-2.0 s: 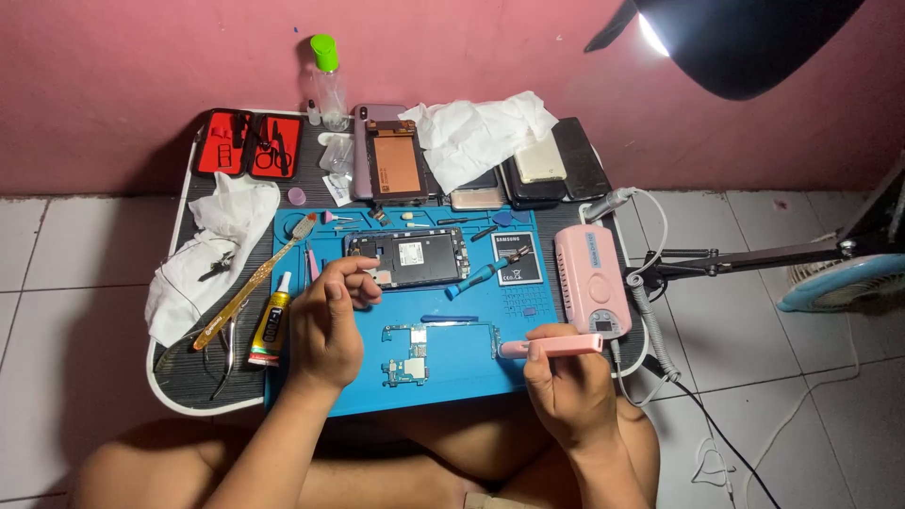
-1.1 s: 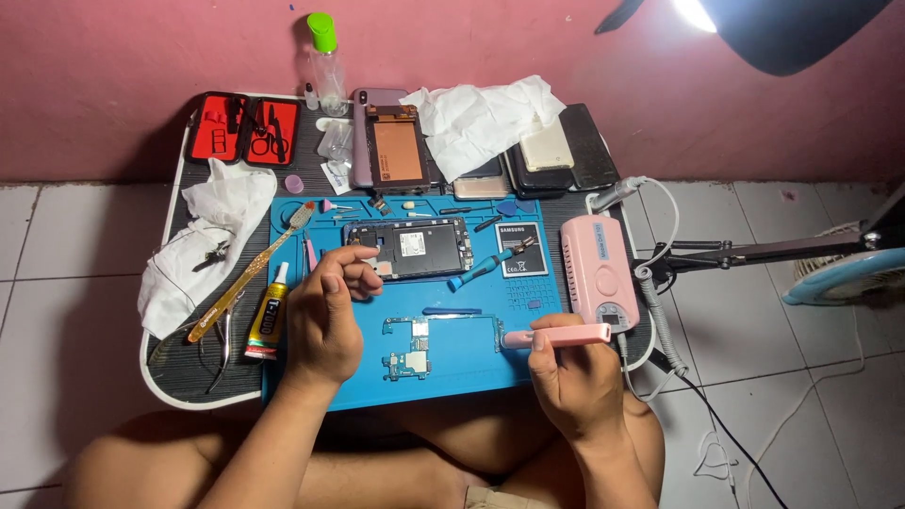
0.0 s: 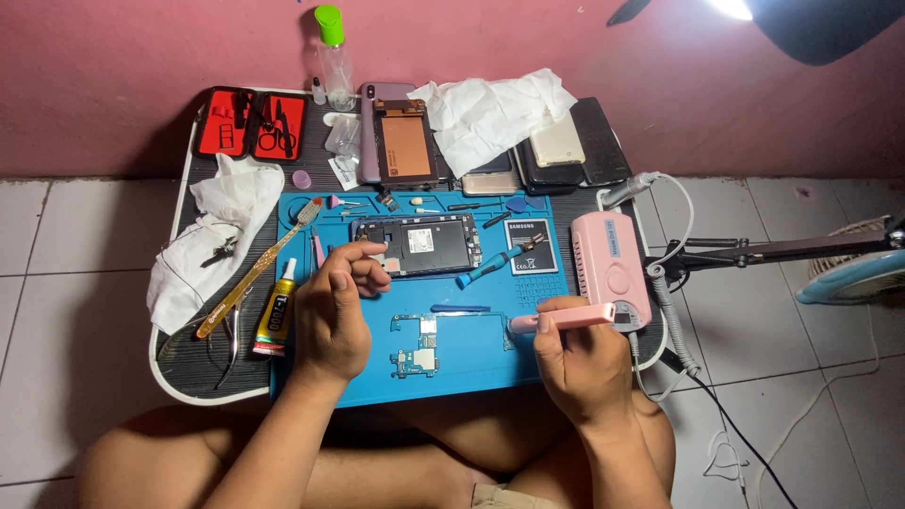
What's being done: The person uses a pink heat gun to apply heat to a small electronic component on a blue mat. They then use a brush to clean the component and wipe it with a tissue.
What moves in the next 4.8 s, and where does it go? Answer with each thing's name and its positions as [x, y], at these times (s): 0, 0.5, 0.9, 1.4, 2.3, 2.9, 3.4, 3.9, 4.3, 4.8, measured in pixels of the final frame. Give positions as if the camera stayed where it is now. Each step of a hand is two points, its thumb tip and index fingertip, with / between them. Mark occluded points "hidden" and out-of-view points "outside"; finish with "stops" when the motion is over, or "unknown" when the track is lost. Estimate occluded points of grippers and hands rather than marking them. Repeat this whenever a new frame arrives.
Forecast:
pink pen-shaped tool: [563, 318] [560, 312] [559, 306] [556, 306] [565, 314] [568, 319] [571, 326] [564, 328] [564, 331] [485, 350]
right hand: [546, 319]/[542, 314] [546, 316]/[542, 310] [545, 310]/[541, 306] [541, 304]/[538, 298] [550, 317]/[547, 310] [552, 322]/[548, 316] [554, 327]/[548, 326] [548, 330]/[549, 325] [546, 332]/[533, 338] [467, 356]/[465, 344]

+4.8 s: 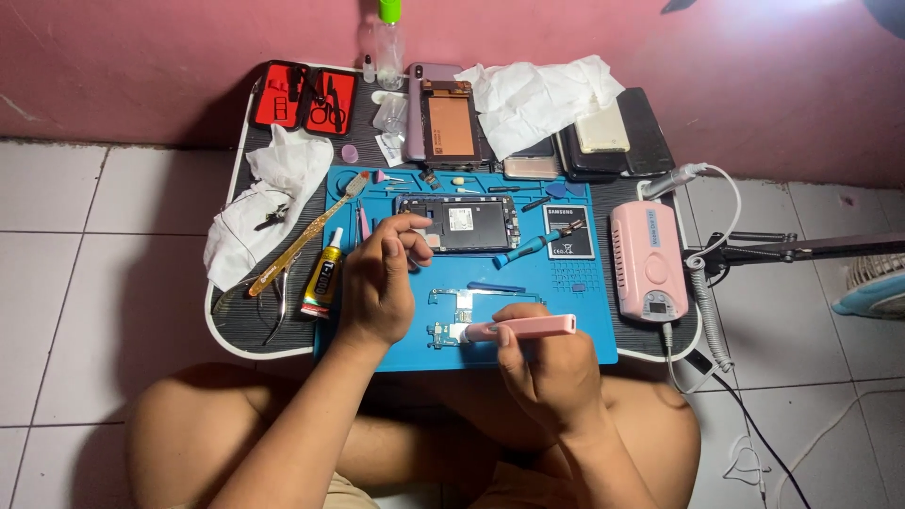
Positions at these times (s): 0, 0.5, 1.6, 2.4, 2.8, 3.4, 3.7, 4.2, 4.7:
pink pen-shaped tool: [520, 328] [518, 327] [529, 306] [522, 295] [527, 292] [523, 287] [519, 288] [526, 296] [518, 296]
right hand: [504, 332]/[500, 322] [501, 333]/[499, 326] [514, 311]/[513, 302] [506, 294]/[504, 287] [516, 294]/[510, 288] [511, 286]/[505, 280] [504, 288]/[502, 280] [507, 295]/[506, 285] [503, 298]/[500, 290]

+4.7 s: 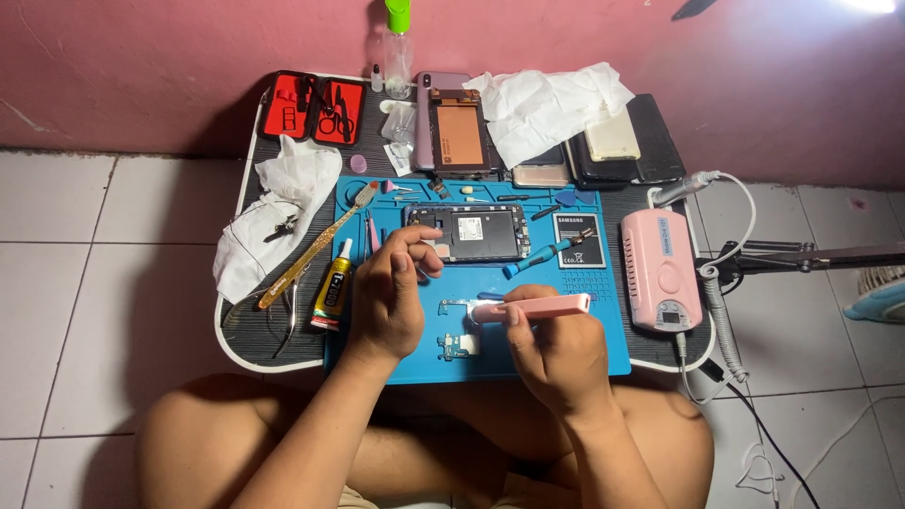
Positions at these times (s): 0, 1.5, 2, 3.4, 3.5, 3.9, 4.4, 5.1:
pink pen-shaped tool: [530, 307] [528, 308] [520, 313] [528, 334] [531, 330] [526, 334] stops
left hand: [391, 251]/[439, 238] [384, 255]/[438, 238] [392, 261]/[437, 237] [386, 254]/[440, 241] [388, 254]/[439, 243] [397, 257]/[441, 247] [409, 270]/[441, 244] [406, 268]/[443, 242]
right hand: [515, 308]/[511, 300] [510, 309]/[507, 297] [503, 317]/[497, 304] [508, 332]/[498, 326] [514, 327]/[502, 325] [502, 337]/[493, 335] stops

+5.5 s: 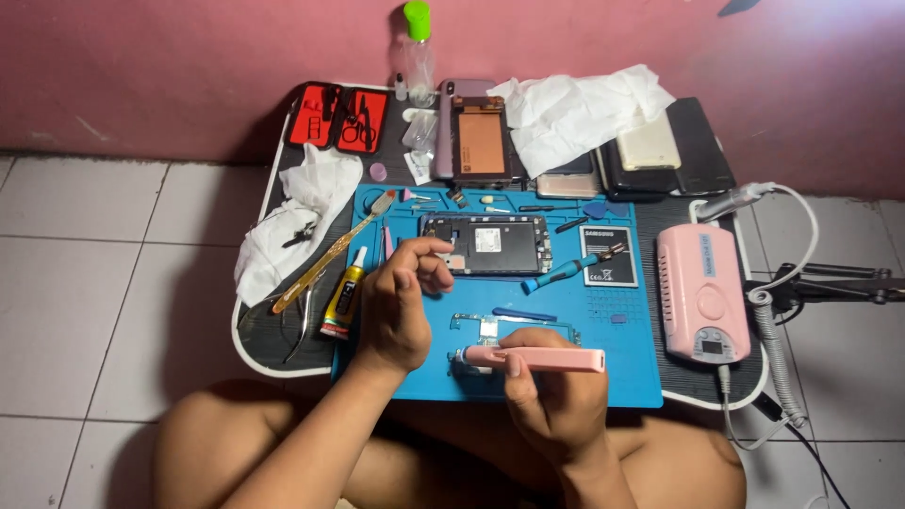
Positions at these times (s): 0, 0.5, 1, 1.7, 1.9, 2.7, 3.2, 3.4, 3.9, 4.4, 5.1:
pink pen-shaped tool: [534, 359] [520, 359] [530, 363] [550, 364] [560, 365] [529, 365] [610, 343] [622, 361] [632, 373] [588, 368] [593, 420]
small translucent purple cap: [378, 171] [378, 171] [378, 171] [378, 171] [378, 171] [378, 171] [378, 171] [378, 171] [378, 171] [378, 162] [493, 398]
left hand: [398, 277]/[450, 252] [396, 274]/[450, 251] [399, 276]/[451, 250] [399, 276]/[451, 251] [399, 276]/[451, 251] [399, 276]/[451, 251] [422, 311]/[466, 279] [423, 332]/[470, 309] [353, 204]/[353, 189] [378, 160]/[376, 159] [490, 418]/[504, 380]
right hand: [514, 359]/[504, 350] [497, 361]/[494, 353] [510, 365]/[499, 361] [531, 366]/[519, 360] [542, 366]/[533, 363] [509, 367]/[503, 354] [607, 341]/[591, 320] [627, 362]/[614, 343] [657, 374]/[616, 355] [640, 373]/[578, 349] [639, 421]/[573, 392]

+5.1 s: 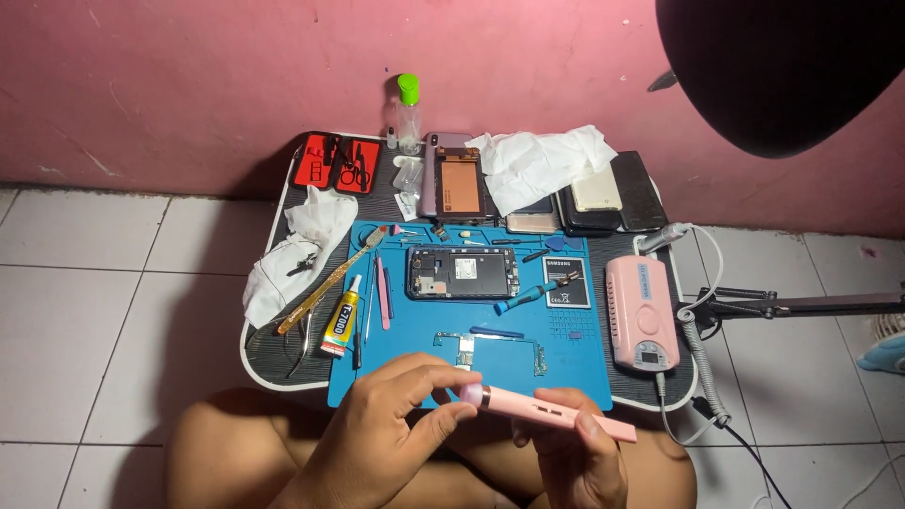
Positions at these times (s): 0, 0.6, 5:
pink pen-shaped tool: [549, 413] [483, 422] [339, 210]
small translucent purple cap: [470, 394] [418, 346] [396, 207]
left hand: [467, 409]/[478, 380] [443, 392]/[469, 361] [393, 273]/[400, 282]
right hand: [588, 416]/[536, 395] [490, 455]/[475, 390] [432, 461]/[425, 460]

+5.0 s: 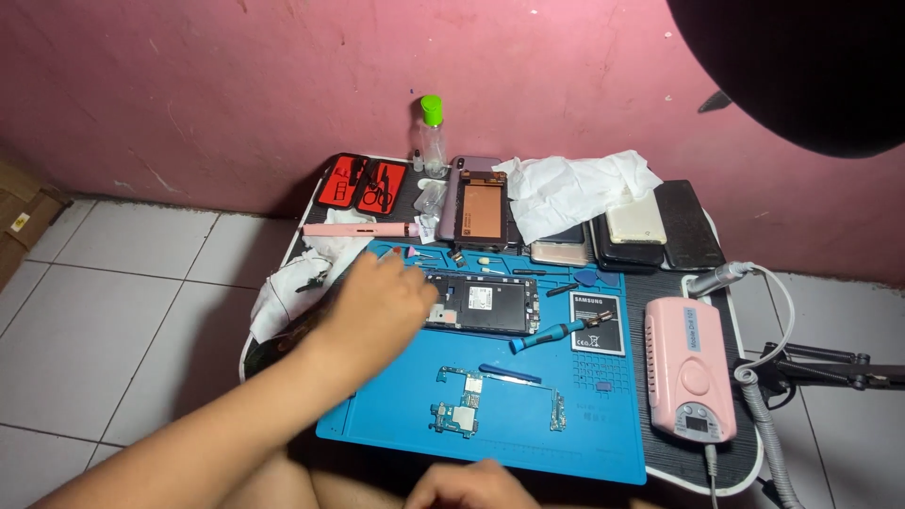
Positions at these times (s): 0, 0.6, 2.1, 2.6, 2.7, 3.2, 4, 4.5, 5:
phone circuit board: [467, 402] [467, 402] [467, 402] [467, 402] [467, 402] [446, 386] stops
pink tweezers: hidden [349, 325] [349, 325] [349, 325] [349, 325] [349, 325] [349, 325] [360, 348] [416, 367]
dark blue pry stick: [511, 373] [511, 373] [511, 373] [511, 373] [511, 373] [493, 358] [499, 354] [499, 354] hidden
left hand: [404, 298]/[410, 308] [430, 470]/[424, 473] unknown
right hand: outside [350, 397]/[333, 390] [519, 251]/[521, 243] [524, 331]/[546, 346] [534, 383]/[545, 377] [517, 380]/[534, 377] [479, 380]/[483, 385] [485, 384]/[489, 387] [463, 392]/[474, 352]

